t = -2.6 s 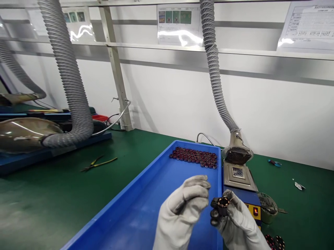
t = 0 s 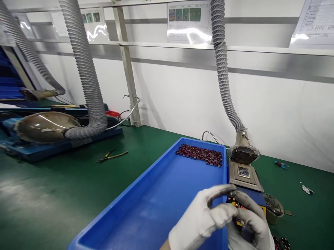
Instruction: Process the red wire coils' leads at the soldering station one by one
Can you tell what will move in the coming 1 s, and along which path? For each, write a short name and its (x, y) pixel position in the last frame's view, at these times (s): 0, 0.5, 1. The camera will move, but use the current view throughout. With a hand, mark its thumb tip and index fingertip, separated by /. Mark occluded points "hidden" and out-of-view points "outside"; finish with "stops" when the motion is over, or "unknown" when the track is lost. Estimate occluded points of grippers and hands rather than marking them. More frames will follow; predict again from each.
red wire coil with dark core: (233, 205) (237, 208) (229, 211)
left hand: (232, 206)/(234, 187) (229, 205)/(228, 189) (222, 195)/(221, 188)

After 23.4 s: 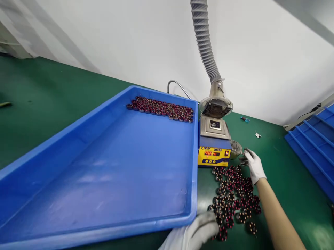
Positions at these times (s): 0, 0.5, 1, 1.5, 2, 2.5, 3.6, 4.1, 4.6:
red wire coil with dark core: hidden hidden (254, 195) (231, 155) (232, 159) (228, 154) (216, 155) (210, 158) (214, 158)
right hand: (246, 151)/(245, 150) (250, 141)/(249, 140) (275, 163)/(252, 150) (237, 160)/(236, 152) (252, 154)/(244, 153) (227, 157)/(223, 141) (222, 157)/(215, 150) (222, 162)/(207, 150) (223, 160)/(210, 148)

